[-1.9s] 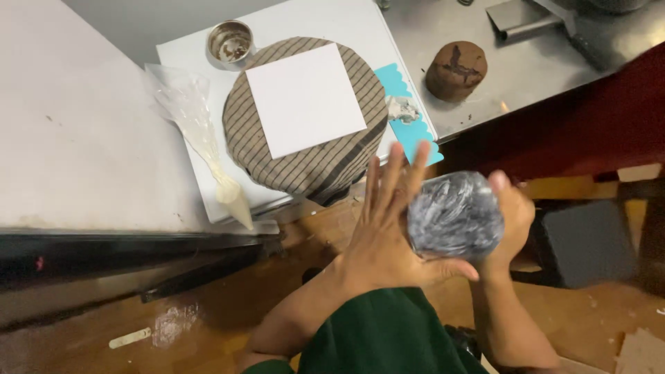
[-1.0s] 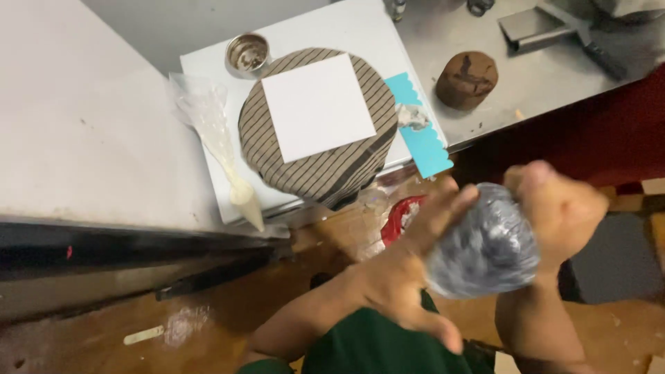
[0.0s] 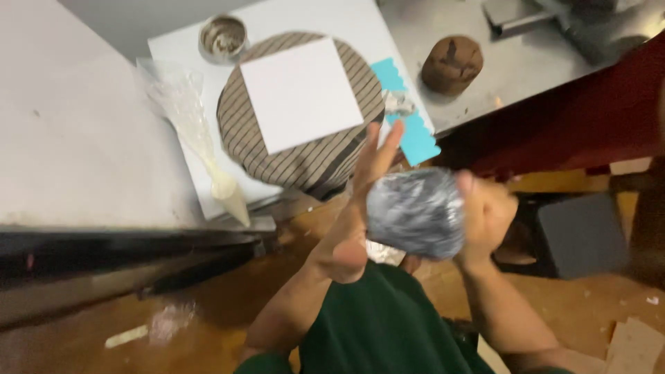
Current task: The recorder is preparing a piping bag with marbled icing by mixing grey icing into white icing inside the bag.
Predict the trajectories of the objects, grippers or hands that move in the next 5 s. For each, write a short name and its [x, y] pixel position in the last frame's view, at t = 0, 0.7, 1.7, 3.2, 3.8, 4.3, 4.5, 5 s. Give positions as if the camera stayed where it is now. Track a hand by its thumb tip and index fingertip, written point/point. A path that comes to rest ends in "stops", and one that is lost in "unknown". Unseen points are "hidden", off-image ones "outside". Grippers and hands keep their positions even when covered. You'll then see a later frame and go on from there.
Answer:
piping bag of grey marbled icing: [416, 213] [423, 216] [404, 238] [469, 254] [448, 217] [437, 250] [446, 235] [438, 210]
left hand: [364, 254]/[416, 160] [444, 266]/[414, 162] [420, 292]/[422, 218] [429, 269]/[445, 208] [427, 311]/[448, 237] [449, 310]/[453, 194] [320, 226]/[423, 179] [385, 213]/[415, 190]
right hand: [470, 172]/[467, 195] [465, 167]/[457, 197] [444, 214]/[461, 231] [566, 226]/[529, 244] [524, 182]/[478, 197] [500, 221]/[493, 234] [523, 206]/[503, 223] [491, 147]/[472, 174]

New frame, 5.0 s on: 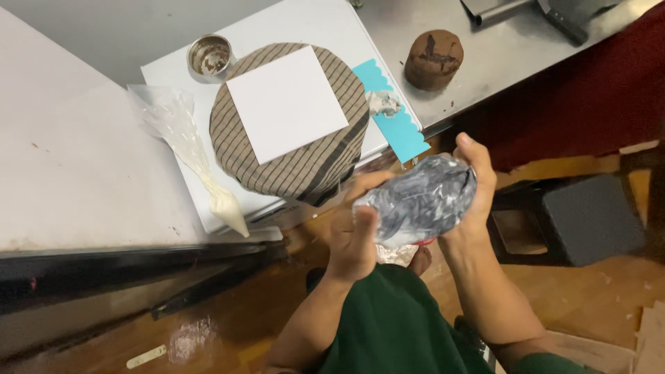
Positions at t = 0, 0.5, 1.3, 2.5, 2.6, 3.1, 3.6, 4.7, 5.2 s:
piping bag of grey marbled icing: [420, 201] [417, 191] [404, 184] [409, 179] [414, 174] [406, 200] [368, 207] [402, 224] [426, 187]
left hand: [362, 208]/[395, 183] [383, 194]/[400, 168] [399, 201]/[399, 171] [394, 210]/[389, 169] [391, 208]/[376, 160] [374, 227]/[379, 171] [328, 244]/[358, 194] [365, 289]/[388, 193] [424, 251]/[400, 157]
right hand: [470, 134]/[454, 163] [454, 133]/[432, 149] [441, 130]/[423, 143] [459, 119]/[450, 145] [459, 112]/[451, 142] [448, 142]/[429, 162] [390, 144]/[386, 166] [430, 145]/[435, 178] [449, 128]/[437, 159]

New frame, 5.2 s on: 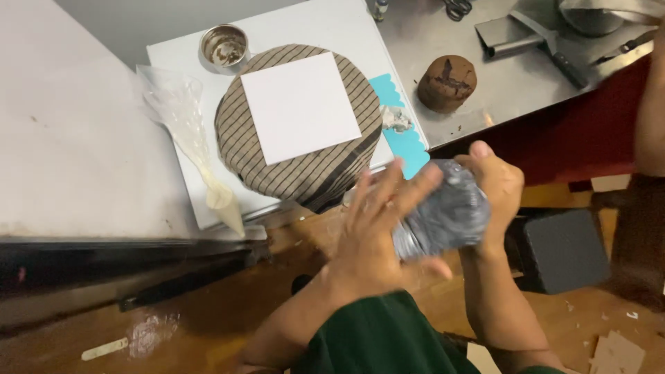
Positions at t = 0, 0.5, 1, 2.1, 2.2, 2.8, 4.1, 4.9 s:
piping bag of grey marbled icing: [445, 211] [408, 211] [401, 216] [412, 232] [423, 230] [413, 241] [441, 238] [455, 269]
left hand: [443, 277]/[425, 180] [418, 257]/[408, 169] [391, 233]/[393, 164] [397, 254]/[415, 184] [405, 266]/[420, 191] [393, 272]/[424, 192] [417, 272]/[443, 192] [394, 255]/[468, 246]
right hand: [469, 155]/[453, 183] [453, 188]/[441, 203] [438, 197]/[435, 209] [451, 213]/[451, 224] [463, 197]/[451, 211] [445, 192]/[447, 212] [493, 213]/[455, 210] [538, 221]/[504, 250]

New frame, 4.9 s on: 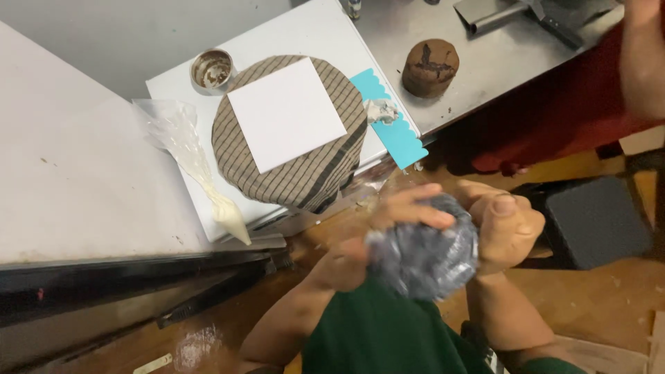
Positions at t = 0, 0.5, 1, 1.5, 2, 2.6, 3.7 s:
piping bag of grey marbled icing: [426, 251] [408, 232] [406, 221] [429, 189] [440, 192] [422, 198] [388, 228]
left hand: [352, 242]/[435, 228] [347, 219]/[384, 182] [350, 209]/[356, 152] [438, 242]/[406, 169] [414, 255]/[417, 182] [415, 238]/[404, 168] [403, 275]/[408, 192]
right hand: [505, 195]/[483, 229] [489, 209]/[460, 232] [507, 183]/[472, 217] [499, 133]/[484, 182] [501, 129]/[484, 175] [472, 163]/[467, 191] [418, 227]/[426, 227]

